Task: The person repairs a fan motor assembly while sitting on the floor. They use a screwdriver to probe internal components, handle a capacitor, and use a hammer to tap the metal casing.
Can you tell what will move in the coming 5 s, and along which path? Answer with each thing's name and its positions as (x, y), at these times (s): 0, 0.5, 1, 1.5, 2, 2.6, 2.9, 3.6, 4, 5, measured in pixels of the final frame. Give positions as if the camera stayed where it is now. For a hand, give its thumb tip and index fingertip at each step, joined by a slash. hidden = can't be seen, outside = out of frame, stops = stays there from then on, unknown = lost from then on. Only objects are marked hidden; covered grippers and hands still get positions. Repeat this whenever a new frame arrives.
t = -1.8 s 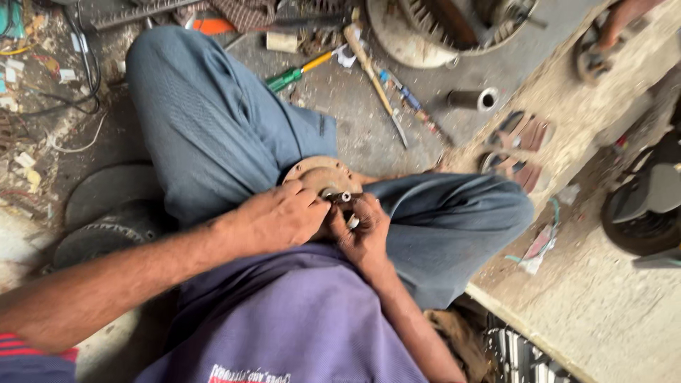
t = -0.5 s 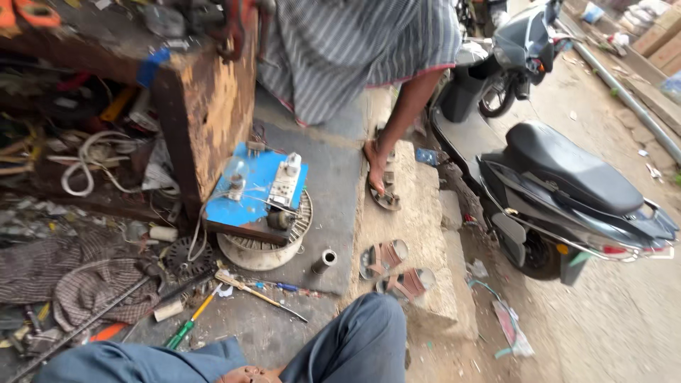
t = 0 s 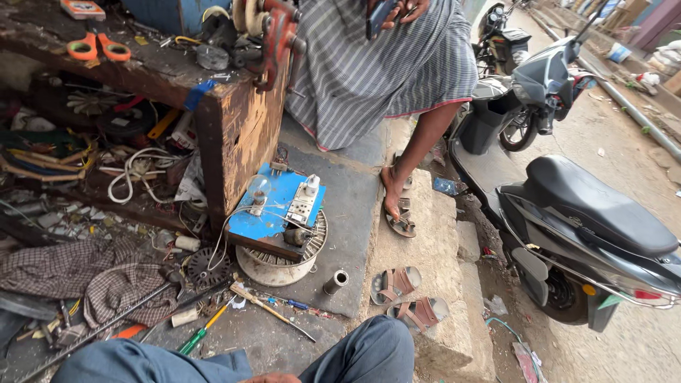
round rusty fan motor: outside outside outside outside (247, 336) (258, 311) (264, 309) (261, 303) (263, 308) (262, 315)
small yellow screwdriver: hidden (175, 359) (184, 327) (209, 319) stops
metal-handled claw hammer: (104, 327) (104, 327) (104, 327) (104, 327) (111, 285) (133, 283) (155, 297) (228, 321) (224, 330) (216, 336)
brown checkered cloth: (96, 279) (96, 279) (96, 279) (96, 279) (117, 254) (108, 257) (113, 276) stops
left hand: (241, 367)/(237, 364) (197, 355)/(194, 354) (199, 331)/(192, 331) (192, 291)/(189, 290) (128, 275)/(124, 269) (131, 295)/(112, 281) (160, 313)/(153, 291) (231, 335)/(234, 306) (236, 334)/(246, 305) (227, 330)/(234, 298)

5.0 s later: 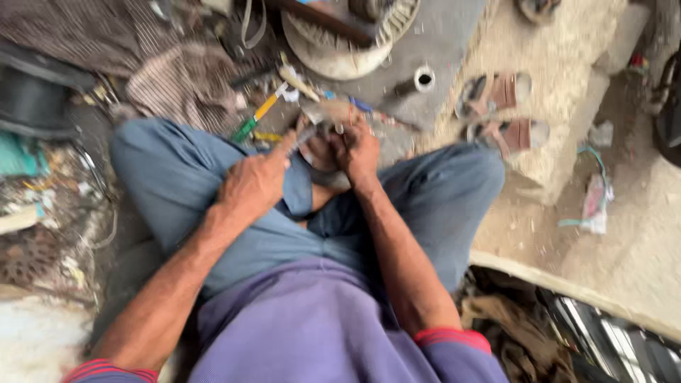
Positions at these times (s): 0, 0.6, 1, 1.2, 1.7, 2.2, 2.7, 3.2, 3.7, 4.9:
round rusty fan motor: (328, 138) (325, 131) (319, 129) (311, 126) (307, 125) (308, 128) (311, 128) (302, 127) (288, 110) (303, 121)
metal-handled claw hammer: (275, 160) (229, 136) (136, 111) (148, 100) stops
small metal capacitor bracket: hidden hidden hidden hidden hidden hidden hidden (262, 80) (262, 80) (300, 119)
left hand: (287, 153)/(294, 116) (240, 138)/(240, 111) (191, 88)/(184, 67) (307, 152)/(302, 99) (316, 168)/(309, 111) (317, 166)/(308, 110) (316, 169)/(309, 112) (254, 90)/(256, 90) (237, 89)/(240, 88) (293, 134)/(298, 123)
right hand: (329, 133)/(339, 121) (326, 137)/(333, 123) (335, 138)/(336, 119) (337, 135)/(340, 123) (330, 138)/(348, 103) (334, 133)/(345, 109) (331, 165)/(333, 161) (348, 139)/(343, 127) (337, 126)/(336, 115) (336, 133)/(342, 116)

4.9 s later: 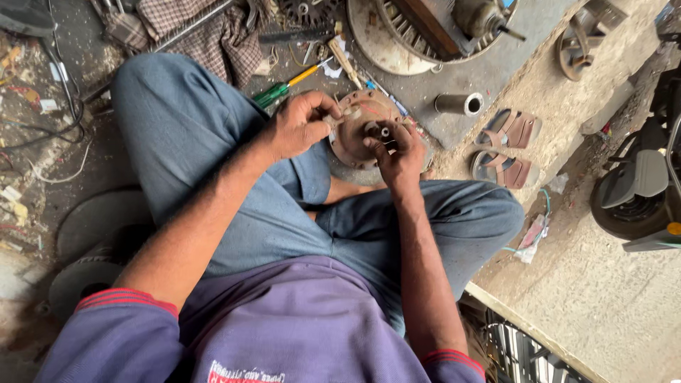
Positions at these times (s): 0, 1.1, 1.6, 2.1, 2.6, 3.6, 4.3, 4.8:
round rusty fan motor: (365, 130) (342, 127) stops
white cylindrical capacitor: (262, 67) hidden hidden (295, 66) (329, 119) (335, 155) hidden hidden
small metal capacitor bracket: (343, 115) (369, 138) (375, 136) (366, 140) (371, 142) hidden hidden hidden
left hand: (328, 128)/(335, 117) (370, 128)/(374, 119) (282, 68)/(281, 66) (299, 61)/(304, 42) (330, 127)/(334, 108) (334, 150)/(333, 150) (349, 157)/(358, 153) (338, 153)/(340, 152)
right hand: (369, 140)/(382, 125) (364, 145)/(374, 147) (364, 141)/(377, 137) (369, 150)/(383, 141) (378, 153)/(378, 137) (344, 154)/(345, 150) (342, 161)/(345, 147) (345, 167)/(350, 175)

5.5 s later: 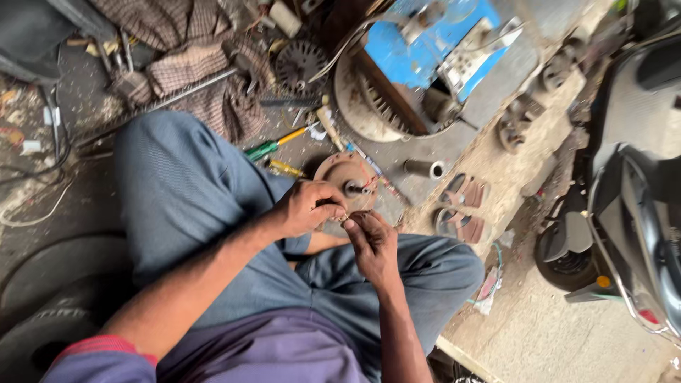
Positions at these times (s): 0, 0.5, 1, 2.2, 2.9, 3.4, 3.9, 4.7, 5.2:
white cylindrical capacitor: hidden hidden (489, 98) (482, 101) (585, 38) outside (492, 66) (315, 154) (336, 189)
small metal capacitor bracket: hidden hidden hidden hidden hidden hidden hidden (312, 204) (325, 211)
left hand: (340, 204)/(341, 202) (320, 166)/(320, 165) (325, 174)/(322, 171) (329, 178)/(326, 174) (326, 181)/(322, 178) (325, 182)/(322, 180) (338, 191)/(340, 177) (315, 165)/(313, 146) (336, 202)/(340, 182)
right hand: (352, 219)/(354, 219) (503, 92)/(495, 96) (483, 71)/(477, 84) (475, 77)/(472, 91) (591, 39)/(569, 55) outside (459, 165)/(444, 162) (312, 216)/(316, 209) (330, 211)/(343, 188)

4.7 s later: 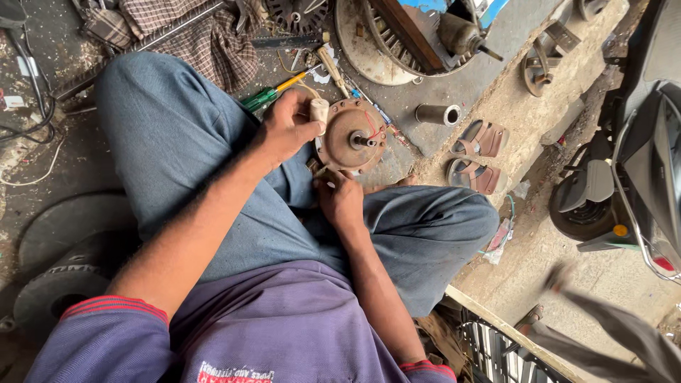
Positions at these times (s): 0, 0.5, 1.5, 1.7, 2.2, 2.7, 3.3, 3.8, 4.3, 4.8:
white cylindrical capacitor: (319, 113) (345, 155) (361, 172) (365, 174) (366, 175) (363, 173) (369, 173) (384, 171) (317, 185) (351, 187)
small metal capacitor bracket: (318, 169) (332, 177) (364, 194) (362, 195) (357, 197) (354, 195) (360, 190) (364, 186) (300, 205) (340, 176)
green-handled screwdriver: (273, 91) (273, 91) (273, 91) (273, 91) (273, 91) (273, 91) (273, 91) (287, 74) (285, 61) (270, 82)
left hand: (320, 126)/(318, 103) (344, 170)/(349, 147) (362, 177)/(364, 164) (365, 182)/(367, 167) (368, 188)/(368, 171) (363, 184)/(364, 167) (369, 188)/(370, 174) (263, 84)/(265, 81) (273, 83)/(272, 81) (324, 130)/(328, 126)
right hand: (318, 182)/(323, 174) (338, 179)/(352, 153) (370, 191)/(376, 179) (374, 193)/(372, 179) (379, 194)/(376, 179) (380, 191)/(372, 180) (380, 187)/(370, 176) (395, 177)/(380, 171) (325, 192)/(316, 192) (360, 182)/(340, 182)

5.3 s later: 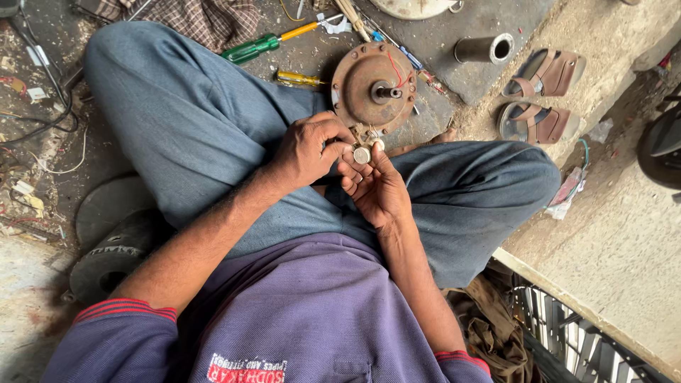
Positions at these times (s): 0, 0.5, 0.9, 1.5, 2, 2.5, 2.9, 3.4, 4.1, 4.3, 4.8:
round rusty fan motor: (373, 88) (373, 88) (371, 88) (339, 140) (342, 129) (344, 129) (345, 154) (343, 150) (346, 150) (343, 150) (339, 135)
white cylindrical capacitor: (365, 151) (361, 146) (348, 109) (340, 105) (354, 188) (352, 194) (370, 160) (371, 140) (375, 139) (373, 135) (370, 132)
small metal capacitor bracket: (362, 134) (347, 137) (329, 99) (312, 98) (339, 170) (336, 174) (356, 142) (361, 118) (365, 118) (361, 115) (355, 117)
green-handled screwdriver: (275, 40) (275, 40) (275, 40) (275, 40) (275, 40) (275, 40) (275, 40) (275, 40) (275, 40) (275, 40) (289, 34)
left hand: (345, 142)/(346, 139) (342, 141)/(351, 126) (335, 107)/(340, 89) (313, 108)/(317, 86) (335, 182)/(353, 170) (327, 188)/(344, 177) (347, 149)/(362, 137) (351, 130)/(365, 111) (363, 130)/(368, 108) (359, 128)/(366, 106) (288, 66)/(296, 59)
right hand: (380, 145)/(356, 149) (374, 146)/(365, 145) (387, 95)/(399, 80) (380, 103)/(366, 103) (380, 108)/(370, 107) (363, 117)/(364, 104) (374, 94)/(368, 104) (377, 96)/(371, 107) (382, 95)/(374, 99) (386, 111)/(386, 97) (356, 136)/(377, 118)

